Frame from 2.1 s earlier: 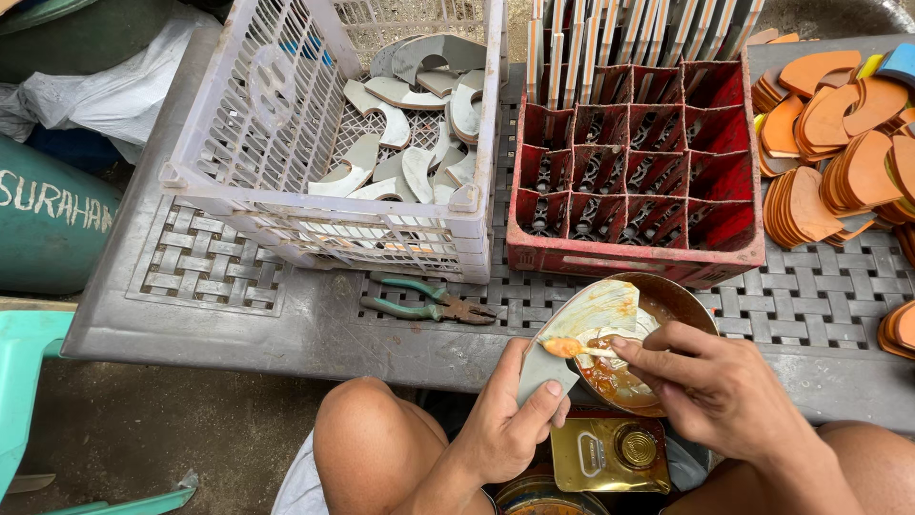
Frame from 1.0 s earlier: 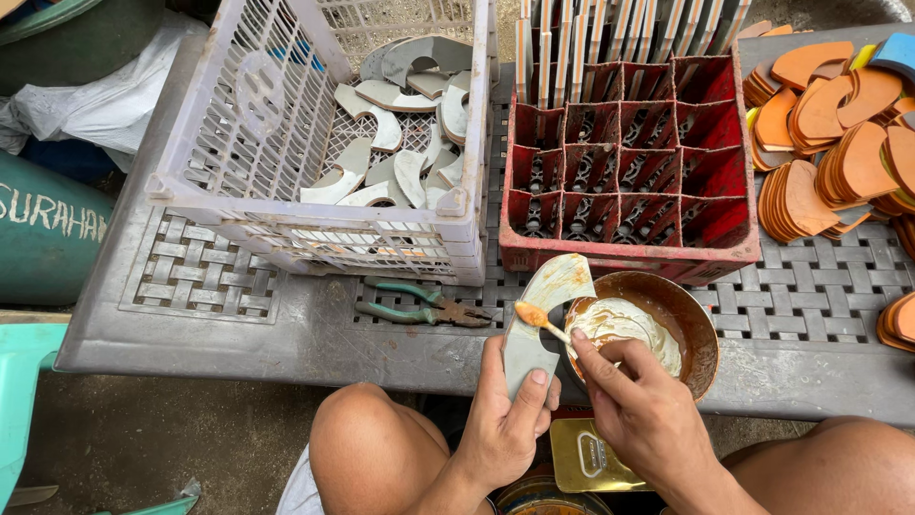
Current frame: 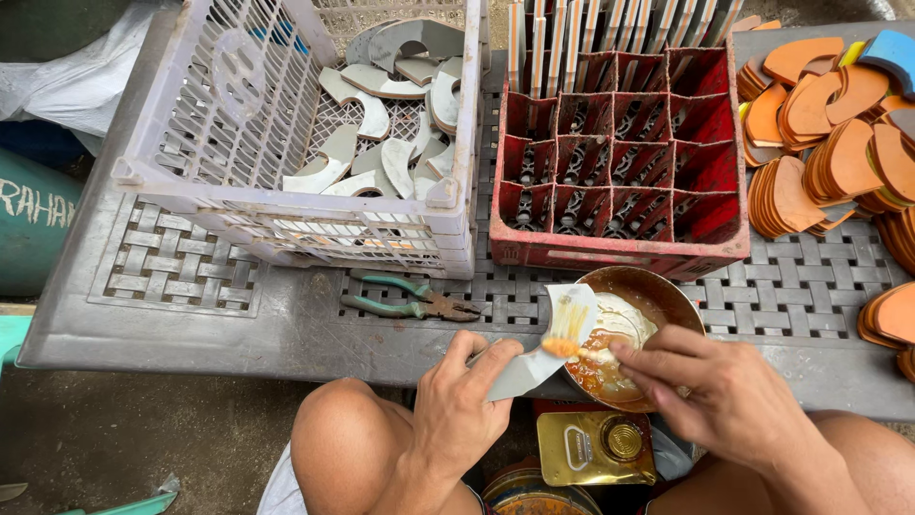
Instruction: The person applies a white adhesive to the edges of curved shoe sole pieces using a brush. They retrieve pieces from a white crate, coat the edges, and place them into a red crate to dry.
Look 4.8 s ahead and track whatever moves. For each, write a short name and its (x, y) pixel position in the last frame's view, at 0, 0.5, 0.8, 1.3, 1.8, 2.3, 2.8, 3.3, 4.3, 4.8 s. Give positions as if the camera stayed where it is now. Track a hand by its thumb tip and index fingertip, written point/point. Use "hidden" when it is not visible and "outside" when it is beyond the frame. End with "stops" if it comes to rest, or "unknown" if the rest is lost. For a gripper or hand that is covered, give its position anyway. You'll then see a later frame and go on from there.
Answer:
glue-coated toothbrush: (598, 355) (635, 359) (654, 377) (662, 322) (674, 319) (612, 359) (591, 350) (584, 375) (623, 343) (701, 309)
curved grey sole piece: (549, 355) (561, 358) (574, 389) (581, 391) (565, 377) (548, 352) (542, 347) (547, 347) (551, 367) (511, 327)
left hand: (513, 384)/(518, 344) (508, 390)/(521, 356) (507, 403)/(534, 373) (504, 410)/(537, 377) (503, 396)/(525, 368) (500, 387)/(513, 345) (498, 381)/(510, 340) (498, 385)/(513, 338) (502, 389)/(516, 358) (522, 367)/(526, 350)
right hand: (646, 382)/(615, 341) (674, 385)/(653, 351) (691, 395)/(665, 363) (702, 344)/(696, 315) (717, 347)/(708, 316) (645, 386)/(634, 355) (627, 383)/(618, 351) (624, 401)/(608, 370) (650, 362)/(649, 342) (714, 332)/(724, 302)

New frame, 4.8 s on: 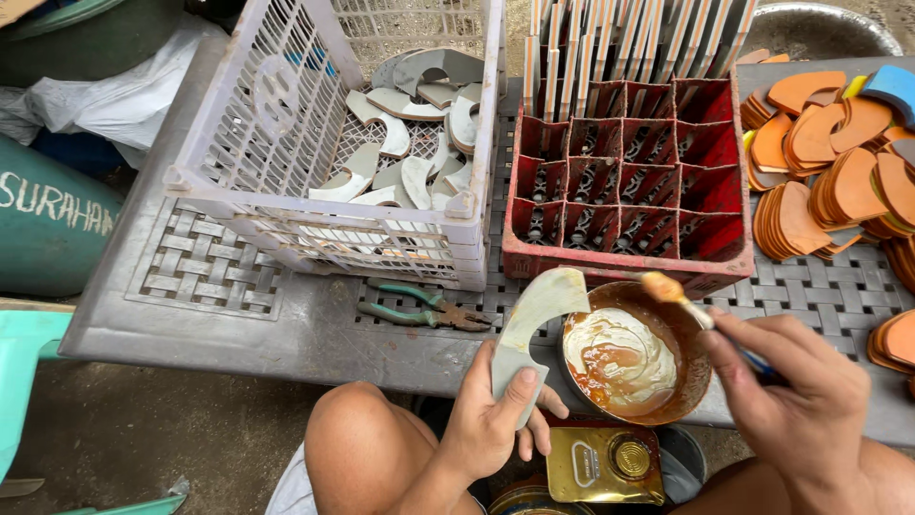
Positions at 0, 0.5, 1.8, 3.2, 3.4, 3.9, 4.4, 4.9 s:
glue-coated toothbrush: (701, 316) (586, 369) (619, 297) (845, 261) (834, 267) (802, 276) (784, 283) (769, 323)
curved grey sole piece: (518, 329) (535, 339) (530, 337) (624, 57) (625, 67) stops
left hand: (527, 366)/(531, 353) (544, 379)/(529, 373) (538, 385)/(539, 374) (600, 36)/(600, 10) (609, 58)/(599, 32) (599, 87)/(641, 31) outside (426, 139)/(382, 148)
right hand: (713, 338)/(723, 309) (609, 384)/(610, 357) (627, 326)/(631, 301) (853, 297)/(861, 281) (844, 302)/(850, 286) (816, 310)/(816, 291) (794, 310)/(800, 298) (776, 344)/(781, 327)

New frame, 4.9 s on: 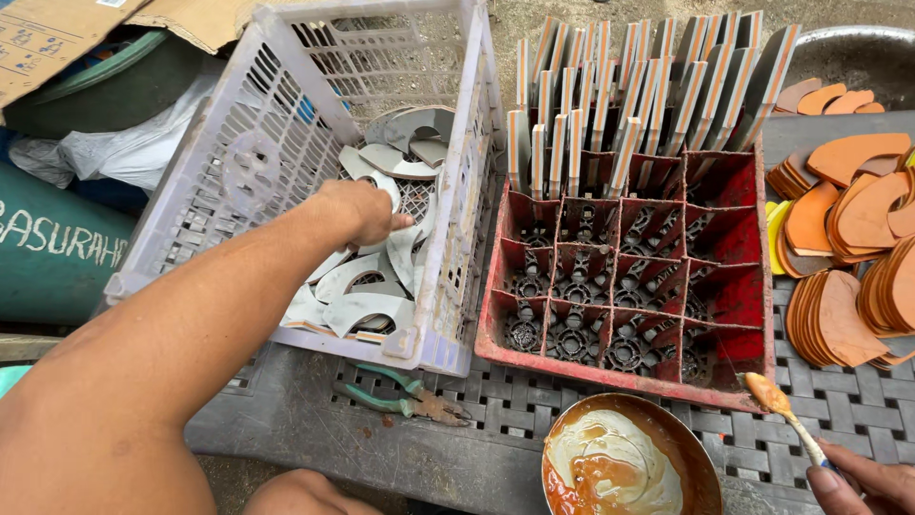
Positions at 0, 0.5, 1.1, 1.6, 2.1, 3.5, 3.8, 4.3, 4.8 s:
glue-coated toothbrush: (802, 432) (748, 425) (682, 431) (627, 468) (588, 504) hidden (644, 456) (558, 472) (558, 472)
curved grey sole piece: (402, 255) (407, 211) outside outside outside outside (474, 470) (525, 452) (519, 453)
left hand: (411, 220)/(367, 227) (420, 189)/(398, 167) outside outside/(477, 513) outside outside/(451, 487) outside/(471, 478) (530, 507)/(529, 462) outside/(521, 469)
right hand: (811, 461)/(818, 438) (757, 464)/(761, 425) (697, 475)/(704, 465) (648, 504)/(653, 473) outside/(575, 495) outside outside/(664, 461) outside/(573, 472) outside/(572, 475)

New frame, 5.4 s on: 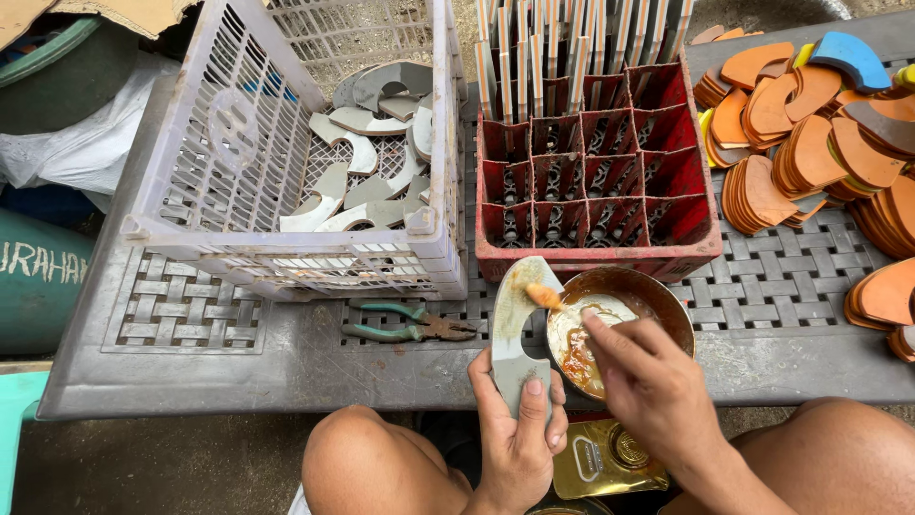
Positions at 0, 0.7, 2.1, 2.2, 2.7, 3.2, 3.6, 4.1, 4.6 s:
glue-coated toothbrush: (578, 312) (551, 326) (578, 370) (592, 363) (586, 358) (575, 365) (556, 353) (542, 338) (675, 252)
curved grey sole piece: (512, 329) (510, 332) (535, 354) (538, 354) (538, 355) (528, 347) (519, 343) (507, 341) (503, 331)
left hand: (534, 381)/(520, 349) (533, 386)/(514, 349) (539, 398)/(532, 359) (542, 400)/(536, 361) (541, 400)/(537, 363) (531, 393)/(526, 357) (531, 391)/(521, 356) (524, 392)/(511, 355) (507, 385)/(497, 336)
right hand: (599, 351)/(588, 313) (590, 357)/(576, 318) (644, 392)/(586, 352) (649, 393)/(592, 348) (664, 391)/(603, 351) (647, 393)/(594, 353) (609, 381)/(578, 345) (578, 383)/(555, 341) (692, 299)/(691, 260)

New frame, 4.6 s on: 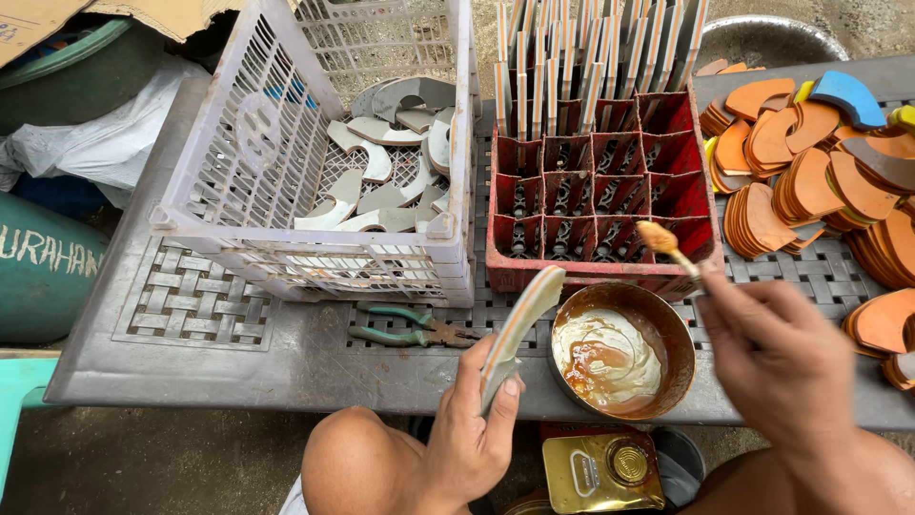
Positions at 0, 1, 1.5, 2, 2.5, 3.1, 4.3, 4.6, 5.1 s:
glue-coated toothbrush: (686, 263) (602, 336) (647, 286) (634, 306) (621, 334) (635, 307) (602, 319) (574, 355) (578, 364)
curved grey sole piece: (515, 332) (540, 342) (535, 336) (560, 359) (556, 368) (541, 341) (538, 343) (526, 332) (528, 334)
left hand: (516, 384)/(508, 336) (486, 371)/(503, 331) (481, 371)/(498, 329) (487, 383)/(513, 350) (488, 382)/(514, 355) (482, 377)/(501, 337) (481, 369)/(502, 334) (480, 368)/(493, 329) (477, 362)/(492, 327)
right hand: (702, 310)/(702, 271) (652, 349)/(629, 315) (678, 330)/(658, 292) (679, 340)/(651, 305) (667, 344)/(648, 314) (671, 336)/(659, 305) (623, 353)/(612, 321) (608, 375)/(585, 339) (611, 384)/(589, 354)

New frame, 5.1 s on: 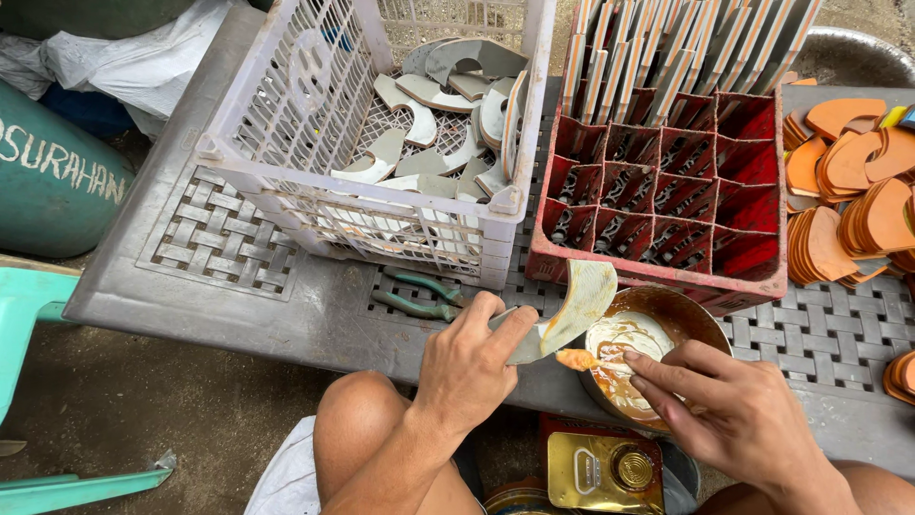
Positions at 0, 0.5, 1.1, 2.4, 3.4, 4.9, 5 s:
glue-coated toothbrush: (615, 366) (607, 363) (605, 379) (654, 331) (895, 247) (821, 274) (818, 275)
curved grey sole piece: (565, 326) (569, 329) (568, 329) (568, 336) (661, 80) (629, 91) (628, 92)
left hand: (504, 346)/(529, 313) (505, 346)/(533, 316) (506, 350)/(534, 315) (500, 358)/(530, 321) (595, 138)/(590, 19) (636, 102)/(644, 48) (634, 102)/(650, 48)
right hand: (647, 392)/(630, 357) (627, 386)/(613, 350) (638, 397)/(619, 358) (681, 345)/(682, 317) (914, 276)/outside (838, 305)/(843, 289) (836, 305)/(840, 290)

